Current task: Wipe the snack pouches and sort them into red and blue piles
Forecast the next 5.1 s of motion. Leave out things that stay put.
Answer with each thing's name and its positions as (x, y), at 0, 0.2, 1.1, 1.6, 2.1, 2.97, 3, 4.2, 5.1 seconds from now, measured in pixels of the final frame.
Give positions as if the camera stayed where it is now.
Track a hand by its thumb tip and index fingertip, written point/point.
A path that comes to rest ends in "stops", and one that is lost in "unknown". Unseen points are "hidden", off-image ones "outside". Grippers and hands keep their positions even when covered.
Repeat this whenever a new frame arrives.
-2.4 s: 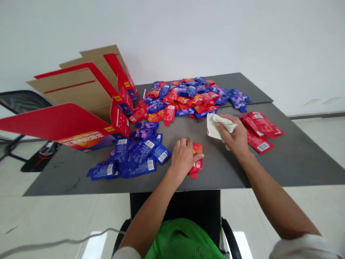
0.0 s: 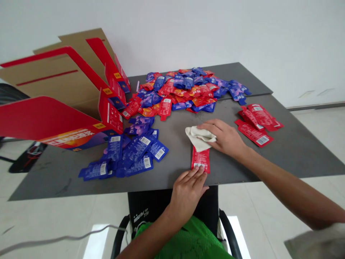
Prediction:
white cloth: (199, 137) (197, 165) (198, 148) (217, 124) (243, 136) (255, 182) stops
red snack pouch: (201, 158) (200, 148) (201, 163) (203, 157) (200, 156) (284, 103) (282, 103) (263, 115) (263, 115)
left hand: (208, 185)/(208, 174) (207, 185)/(206, 178) (208, 185)/(208, 175) (203, 156)/(198, 146) (203, 153)/(199, 151) (272, 98)/(273, 105) (272, 99)/(273, 106) (246, 105)/(241, 116) (206, 106)/(203, 101)
right hand: (202, 140)/(195, 130) (203, 165)/(193, 158) (201, 151)/(194, 142) (216, 125)/(218, 114) (241, 135)/(246, 126) (252, 177)/(242, 168) (252, 177)/(242, 168) (252, 176)/(245, 168) (250, 175)/(243, 166)

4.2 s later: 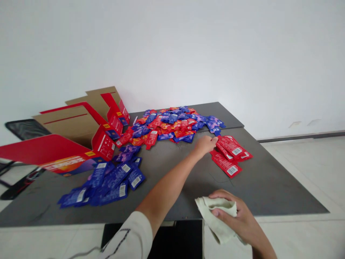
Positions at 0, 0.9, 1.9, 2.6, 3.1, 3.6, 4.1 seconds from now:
white cloth: (216, 217) (217, 215) (219, 216) (226, 214) (210, 199) (166, 195) (159, 205)
red snack pouch: hidden hidden hidden (170, 193) (166, 191) (167, 176) (169, 181)
left hand: (216, 138)/(214, 147) (185, 137)/(183, 134) (193, 130)/(192, 131) (168, 177)/(165, 185) (171, 229)/(171, 208) (165, 222)/(170, 216) (164, 221)/(167, 221)
right hand: (212, 208)/(209, 200) (212, 208)/(210, 198) (214, 208)/(212, 198) (219, 208)/(219, 197) (205, 190)/(209, 183) (169, 194)/(161, 186) (166, 200)/(158, 191)

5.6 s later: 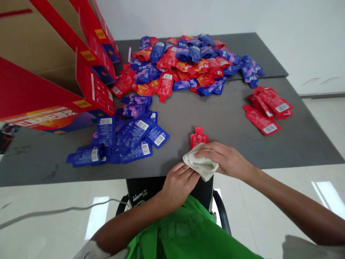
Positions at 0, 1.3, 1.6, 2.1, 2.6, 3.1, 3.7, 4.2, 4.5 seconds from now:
white cloth: (201, 163) (246, 142) (246, 142) (197, 150) (205, 126) (199, 113) (197, 116) (195, 129) (232, 122)
red snack pouch: (199, 140) (208, 132) (200, 141) (200, 131) (197, 142) (197, 140) (197, 140) (197, 145) (197, 140)
left hand: (199, 175)/(201, 173) (214, 133)/(216, 133) (200, 166)/(204, 156) (202, 174)/(203, 165) (203, 174)/(203, 165) (204, 173)/(203, 165) (203, 173)/(203, 165) (203, 173)/(204, 166) (204, 158)/(201, 149)
right hand: (204, 161)/(195, 154) (245, 139)/(251, 130) (244, 139)/(247, 131) (203, 149)/(195, 141) (205, 131)/(200, 117) (201, 116)/(197, 106) (201, 121)/(195, 110) (199, 131)/(192, 122) (231, 123)/(235, 110)

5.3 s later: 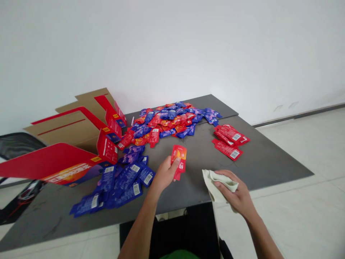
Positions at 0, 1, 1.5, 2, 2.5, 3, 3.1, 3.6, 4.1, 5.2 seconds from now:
white cloth: (218, 184) (228, 203) (224, 198) (225, 194) (226, 194) (226, 192) (228, 193) (228, 192) (215, 182) (168, 167)
red snack pouch: (178, 160) (224, 148) stops
red snack pouch: (154, 137) (154, 137) (154, 137) (154, 137) (154, 133) (156, 125) (165, 129) (175, 179) (171, 174) (173, 179)
left hand: (180, 158)/(178, 164) (227, 146)/(228, 154) (210, 145)/(211, 153) (163, 139)/(156, 135) (159, 138)/(155, 135) (159, 129)/(158, 129) (164, 130)/(164, 131) (178, 181)/(174, 167) (187, 207)/(184, 190) (181, 209)/(180, 199)
right hand: (216, 182)/(215, 174) (222, 196)/(214, 187) (221, 192)/(215, 185) (220, 190)/(217, 182) (221, 188)/(218, 180) (221, 188)/(220, 179) (222, 187)/(220, 179) (223, 187)/(222, 179) (209, 176)/(210, 169) (171, 166)/(164, 162)

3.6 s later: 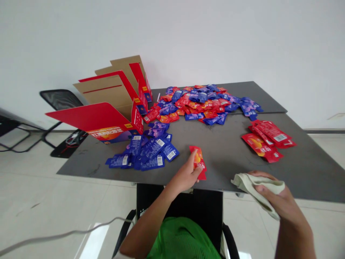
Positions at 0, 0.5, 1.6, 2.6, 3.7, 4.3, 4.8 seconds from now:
white cloth: (257, 191) (243, 177) (192, 150) (191, 163) (194, 145) (201, 134) (232, 156)
red snack pouch: (198, 163) (195, 157) (194, 160) (193, 149) (194, 159) (194, 155) (197, 155)
left hand: (202, 165)/(198, 151) (206, 190)/(207, 175) (200, 189)/(200, 181) (202, 190)/(201, 179) (202, 189)/(201, 178) (204, 189)/(201, 178) (205, 163)/(192, 150)
right hand: (254, 185)/(250, 176) (239, 170)/(239, 164) (195, 150)/(189, 144) (196, 164)/(188, 158) (197, 147)/(190, 139) (203, 135)/(200, 127) (231, 154)/(235, 146)

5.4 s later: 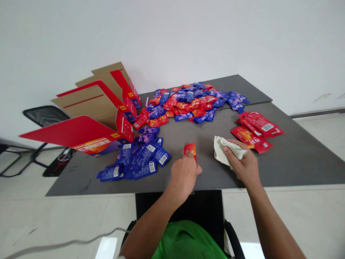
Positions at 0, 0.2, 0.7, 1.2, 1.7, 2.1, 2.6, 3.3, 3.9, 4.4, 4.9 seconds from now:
white cloth: (227, 151) (227, 151) (224, 152) (189, 155) (186, 162) (185, 157) (189, 144) (186, 161) (186, 161) (192, 134) (239, 161)
red snack pouch: (191, 153) (188, 151) (189, 159) (188, 166) (188, 148) (189, 169) (189, 161) (187, 148) (187, 147) (189, 158) (191, 155)
left hand: (194, 164)/(189, 156) (186, 161)/(184, 148) (194, 184)/(194, 169) (194, 190)/(196, 178) (195, 190)/(195, 178) (195, 190)/(196, 178) (195, 190)/(196, 178) (195, 189)/(196, 179) (195, 189)/(196, 179) (197, 189)/(196, 177) (202, 163)/(188, 151)
right hand: (224, 149)/(227, 142) (225, 149)/(228, 141) (222, 148)/(225, 141) (193, 156)/(185, 150) (190, 163)/(181, 157) (190, 158)/(182, 150) (192, 147)/(185, 138) (191, 161)/(181, 153) (191, 162)/(182, 153) (194, 136)/(190, 127) (236, 158)/(239, 149)

